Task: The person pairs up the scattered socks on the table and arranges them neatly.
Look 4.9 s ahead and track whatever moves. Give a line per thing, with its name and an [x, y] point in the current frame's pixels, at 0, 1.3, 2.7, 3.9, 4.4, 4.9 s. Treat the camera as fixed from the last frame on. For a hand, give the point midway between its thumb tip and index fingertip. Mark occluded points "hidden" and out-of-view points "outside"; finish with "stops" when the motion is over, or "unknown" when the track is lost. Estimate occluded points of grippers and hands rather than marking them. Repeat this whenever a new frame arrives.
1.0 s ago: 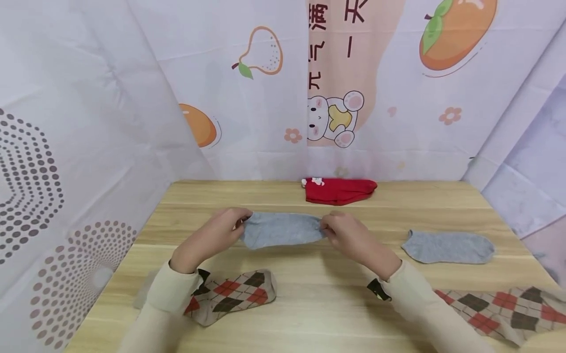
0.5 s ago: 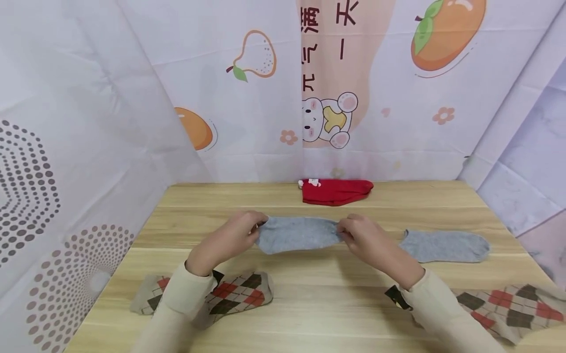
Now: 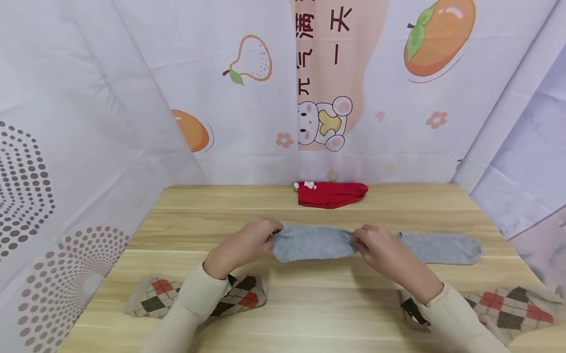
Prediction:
gray ankle sock: [314, 243] [335, 256] [360, 248] stops
gray ankle sock: [440, 248] [440, 248] [440, 248] [440, 248] [440, 247] [442, 232]
left hand: [273, 241] [293, 250] [357, 233] [408, 236] [407, 239] [407, 220]
right hand: [355, 247] [367, 261] [434, 230] [470, 227] [473, 236] [477, 229]

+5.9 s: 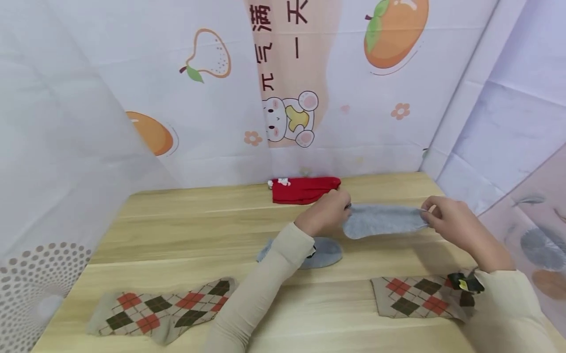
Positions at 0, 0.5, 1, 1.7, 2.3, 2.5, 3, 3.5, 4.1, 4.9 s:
gray ankle sock: [317, 254] [317, 254] [317, 254] [317, 254] [317, 254] [317, 254] [317, 254] [317, 254] [293, 266] hidden
gray ankle sock: [385, 220] [358, 227] [349, 232] [326, 237] [307, 237] [303, 238] [302, 244] [303, 249] [303, 249] [302, 237]
left hand: [345, 215] [322, 223] [310, 231] [285, 238] [265, 238] [262, 239] [265, 243] [267, 243] [291, 272] [298, 266]
right hand: [420, 214] [396, 223] [389, 225] [368, 232] [348, 232] [342, 231] [337, 239] [337, 241] [316, 268] [320, 259]

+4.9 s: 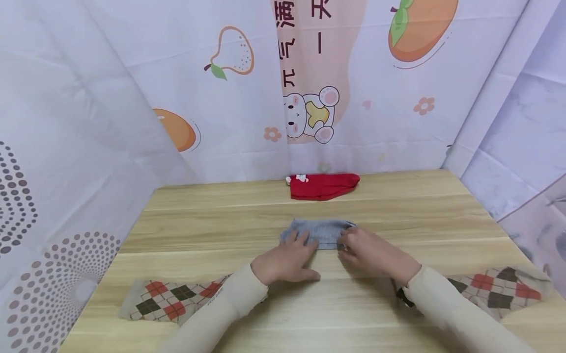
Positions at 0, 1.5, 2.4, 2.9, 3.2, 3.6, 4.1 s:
gray ankle sock: [321, 233] [319, 213] stops
left hand: [318, 262] [309, 245] [241, 254] [211, 261] [194, 263] [150, 272] [150, 281]
right hand: [339, 255] [325, 248] [290, 260] [267, 266] [256, 272] [249, 280] [252, 286]

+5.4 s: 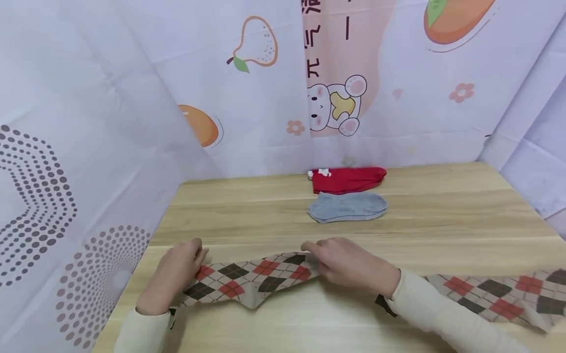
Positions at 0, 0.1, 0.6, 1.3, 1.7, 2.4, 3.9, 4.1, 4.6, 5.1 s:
beige argyle sock: [248, 278] [253, 276] [278, 265] [315, 249] [338, 242] [365, 237] [377, 245] [384, 246] stops
left hand: [198, 257] [202, 255] [223, 247] [259, 235] [279, 226] [305, 223] [318, 222] [320, 224] [326, 239] [327, 248]
right hand: [311, 257] [316, 256] [340, 244] [377, 227] [399, 226] [428, 225] [424, 228] [422, 227] [421, 228] [427, 235]

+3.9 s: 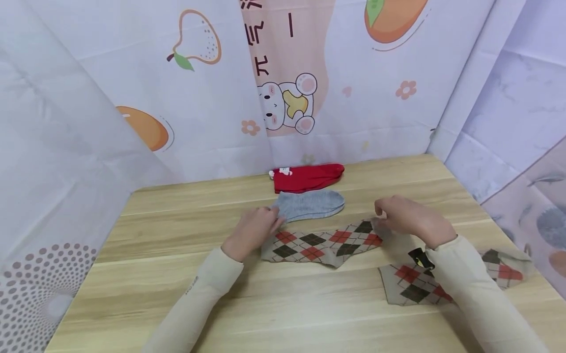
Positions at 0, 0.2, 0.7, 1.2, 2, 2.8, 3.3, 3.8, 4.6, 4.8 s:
beige argyle sock: [431, 285] [431, 285] [431, 285] [431, 285] [431, 285] [431, 285] [473, 288] [453, 261] [439, 214] [439, 212]
left hand: [277, 224] [279, 226] [284, 240] [285, 250] [354, 253] [387, 267] [395, 274] [398, 277] [382, 205] [380, 203]
right hand: [376, 222] [375, 221] [373, 223] [377, 230] [431, 229] unknown

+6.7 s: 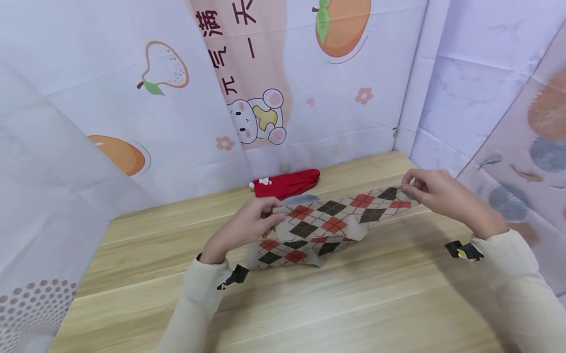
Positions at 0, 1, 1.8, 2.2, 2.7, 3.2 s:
beige argyle sock: [346, 216] [302, 239] [305, 245] stops
left hand: [283, 221] [243, 244] [251, 250] [249, 242] [284, 263] [279, 270]
right hand: [404, 190] [361, 216] [355, 229] [350, 223] [328, 249] [324, 254]

